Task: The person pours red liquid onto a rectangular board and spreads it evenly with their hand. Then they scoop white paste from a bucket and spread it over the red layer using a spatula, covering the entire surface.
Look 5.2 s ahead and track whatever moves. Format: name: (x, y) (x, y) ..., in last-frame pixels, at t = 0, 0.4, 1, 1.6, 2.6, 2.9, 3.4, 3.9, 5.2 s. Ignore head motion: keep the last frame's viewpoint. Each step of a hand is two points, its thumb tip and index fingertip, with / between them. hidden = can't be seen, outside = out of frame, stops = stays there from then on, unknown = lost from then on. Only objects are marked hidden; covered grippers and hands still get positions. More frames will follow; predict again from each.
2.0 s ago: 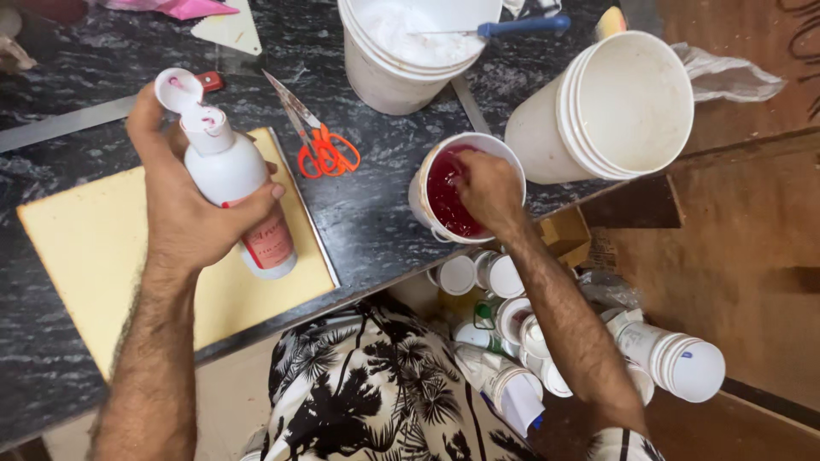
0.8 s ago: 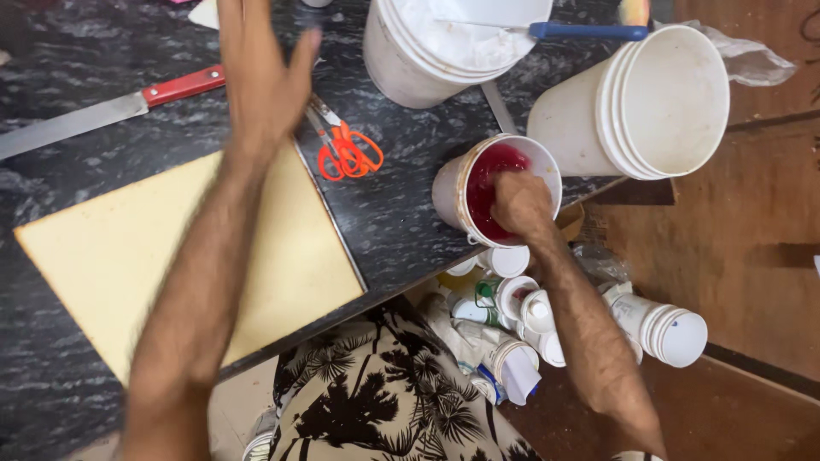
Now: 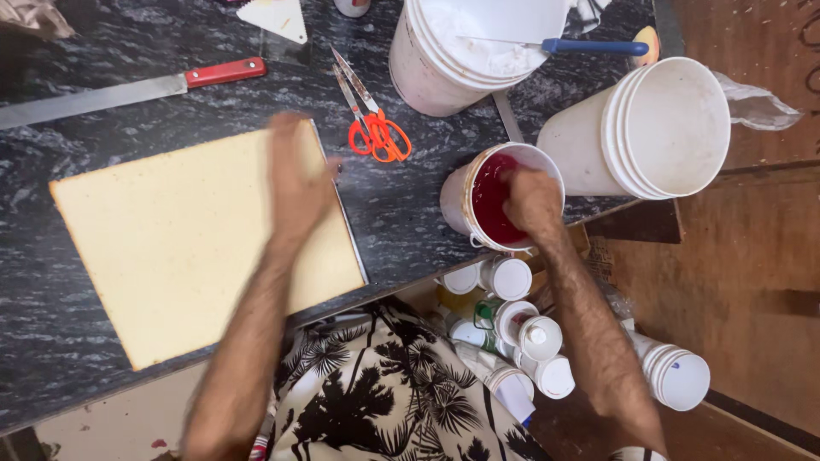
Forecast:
rectangular sponge cake sheet on a board: (208, 238) (208, 238) (216, 246) (281, 218) (282, 207) (267, 209) (243, 226) (263, 234) (281, 206)
small clear plastic measuring cup: hidden hidden hidden hidden (551, 172) (582, 149) (542, 172) (513, 190) (551, 168)
left hand: (328, 166)/(295, 123) (64, 292)/(7, 291) (117, 280)/(69, 274) (205, 251)/(141, 235) (430, 215)/(410, 179) (303, 209)/(272, 176) (176, 307)/(118, 286) (179, 252)/(123, 232) (423, 217)/(404, 192)
right hand: (512, 204)/(504, 182) (509, 201)/(496, 185) (505, 212)/(489, 192) (513, 194)/(505, 174) (580, 174)/(577, 154) (596, 171)/(604, 153) (508, 191)/(491, 175) (514, 199)/(499, 179) (567, 180)/(558, 163)

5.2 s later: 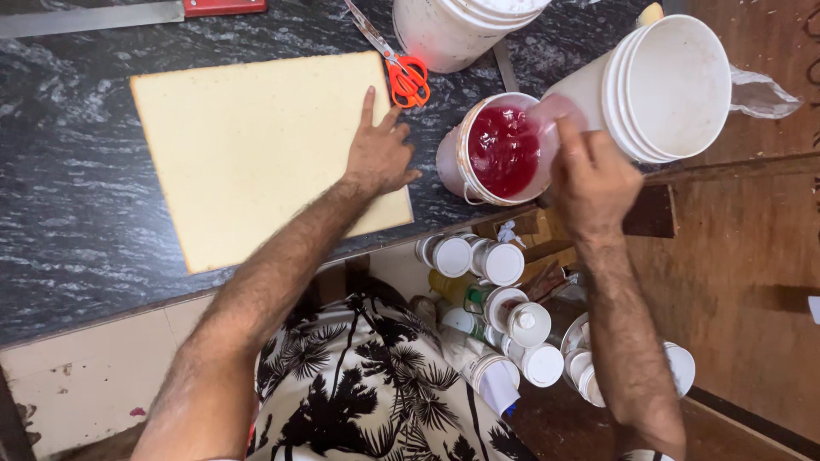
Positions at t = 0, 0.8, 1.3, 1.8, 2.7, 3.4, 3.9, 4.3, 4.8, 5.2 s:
rectangular sponge cake sheet on a board: (272, 159) (251, 163) (247, 167) (262, 155) (252, 163) stops
small clear plastic measuring cup: (555, 122) (514, 150) (505, 137) (271, 191) (105, 163) (105, 47) outside outside (162, 28) (268, 2)
left hand: (418, 178)/(400, 153) (192, 261)/(128, 233) (216, 268)/(128, 239) (224, 269)/(133, 231) (196, 241)/(103, 191) (193, 166)/(93, 126) (302, 151)/(219, 84) (336, 179)/(290, 107) (202, 162)/(86, 120) (288, 164)/(207, 87)
right hand: (569, 135)/(562, 115) (545, 156)/(531, 135) (529, 141)/(522, 113) (295, 186)/(277, 154) (118, 154)/(101, 120) (120, 30)/outside outside outside (191, 9)/outside outside

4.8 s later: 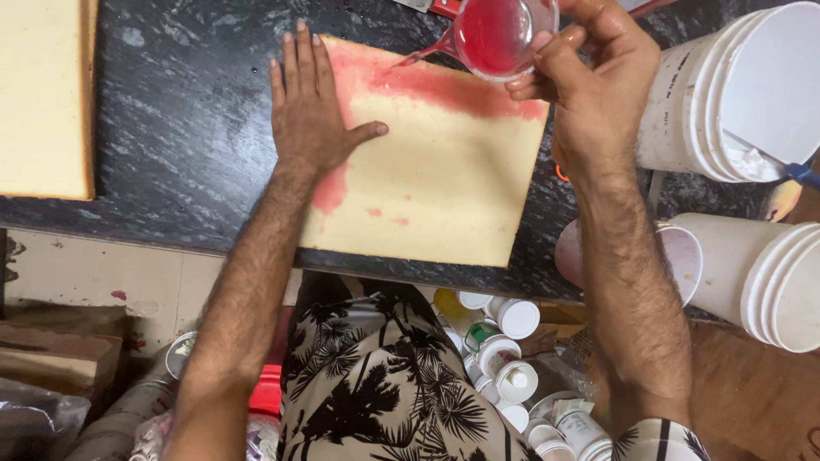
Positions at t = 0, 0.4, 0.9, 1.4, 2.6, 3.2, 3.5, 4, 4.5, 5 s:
small clear plastic measuring cup: (500, 31) (582, 50) (529, 52) (561, 57) (677, 240) (636, 236) (621, 234) (630, 225) (646, 222) (655, 242)
white food colouring bottle with red neck: hidden hidden hidden hidden hidden hidden outside outside outside (629, 27)
left hand: (389, 129)/(313, 37) (457, 169)/(433, 65) (405, 162)/(355, 67) (445, 150)/(402, 46) (461, 255)/(456, 169) (462, 247)/(423, 179) outside unknown
right hand: (545, 35)/(550, 5) (610, 51)/(621, 25) (560, 62)/(569, 35) (586, 67)/(602, 54) (690, 257)/(700, 266) (635, 258)/(639, 274) (630, 245)/(633, 262) (636, 237)/(635, 251) (651, 238)/(655, 252) (655, 257)/(667, 268)

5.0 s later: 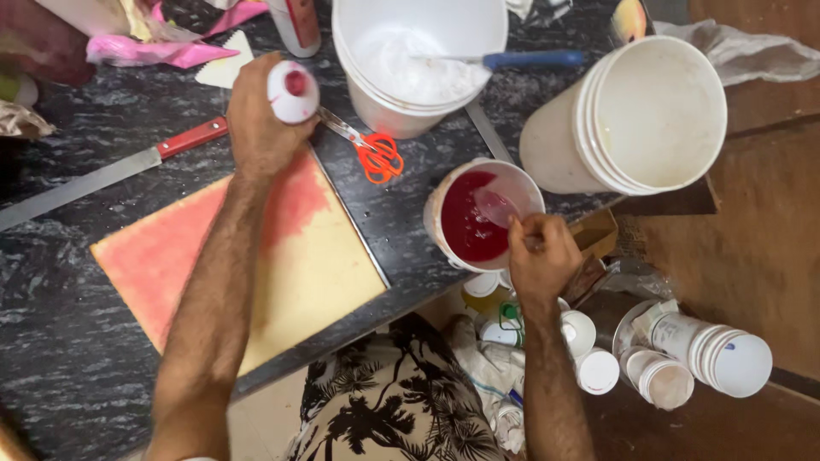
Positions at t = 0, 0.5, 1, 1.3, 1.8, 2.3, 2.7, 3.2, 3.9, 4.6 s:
rectangular sponge cake sheet on a board: (246, 256) (246, 256) (246, 256) (246, 256) (246, 256) (246, 256) (246, 256) (246, 256) (246, 256) (239, 290)
small clear plastic measuring cup: (500, 205) (517, 197) (512, 206) (513, 215) hidden hidden hidden hidden hidden (485, 212)
white food colouring bottle with red neck: (291, 95) (407, 160) (407, 165) (401, 188) (225, 185) (95, 93) (88, 84) (117, 94) stops
left hand: (319, 112)/(281, 52) (465, 193)/(484, 164) (480, 207)/(497, 175) (452, 218)/(482, 182) (251, 220)/(174, 163) (113, 109)/(4, 78) (88, 82)/outside unknown
right hand: (512, 216)/(526, 220) (519, 215)/(529, 217) (516, 219)/(528, 222) (516, 224)/(529, 225) (468, 241)/(449, 221) (478, 219)/(466, 197) (455, 216)/(445, 188) (472, 223)/(462, 203) (479, 220)/(458, 204) (512, 215)/(504, 195)

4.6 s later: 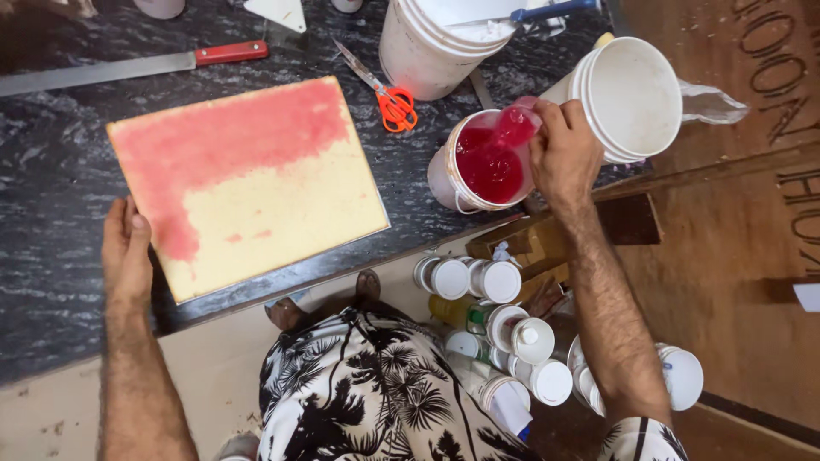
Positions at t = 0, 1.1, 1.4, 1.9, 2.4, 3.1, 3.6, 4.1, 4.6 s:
rectangular sponge cake sheet on a board: (249, 186) (240, 182) (230, 179) (126, 199) (11, 232) stops
small clear plastic measuring cup: (516, 124) (489, 148) (499, 143) (302, 147) (176, 141) (282, 116) (148, 156) (236, 128) (236, 157)
left hand: (140, 212)/(122, 197) (155, 221)/(125, 198) (157, 223)/(117, 201) (208, 232)/(131, 192) (204, 222)/(113, 186) (302, 241)/(258, 177) (190, 247)/(99, 204) (278, 249)/(208, 181) (215, 256)/(136, 209)
right hand: (538, 131)/(538, 105) (519, 153)/(505, 134) (525, 150)/(516, 126) (322, 141)/(314, 118) (192, 130)/(185, 111) (294, 105)/(290, 87) (165, 143)/(156, 122) (254, 119)/(244, 100) (254, 148)/(241, 126)

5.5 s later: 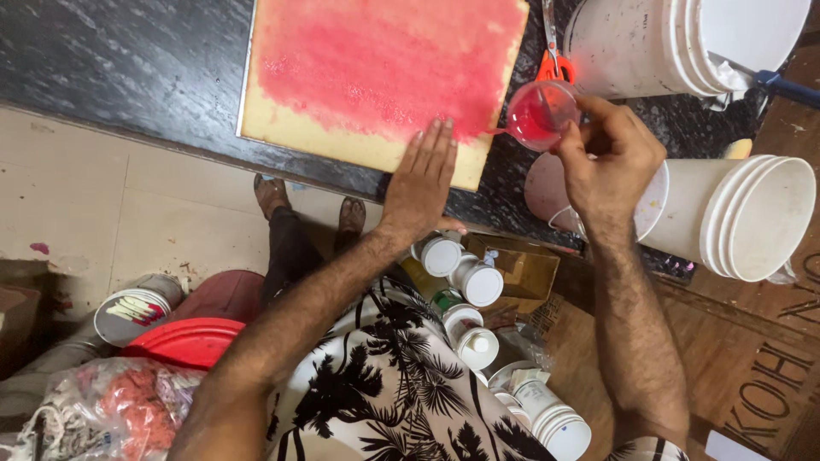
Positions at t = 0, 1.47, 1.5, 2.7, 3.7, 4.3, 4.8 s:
small clear plastic measuring cup: (542, 115) (589, 154) (615, 157) (651, 221) (377, 177) (298, 140) (277, 139)
left hand: (461, 231)/(446, 132) (478, 245)/(480, 165) (469, 236)/(463, 155) (446, 212)/(389, 135) (359, 188)/(253, 166) (352, 177)/(242, 166) (358, 177)/(241, 171)
right hand: (568, 122)/(578, 104) (600, 170)/(625, 173) (623, 174)/(647, 177) (680, 236)/(678, 206) (403, 168)/(390, 138) (319, 133)/(303, 100) (298, 129)/(282, 102)

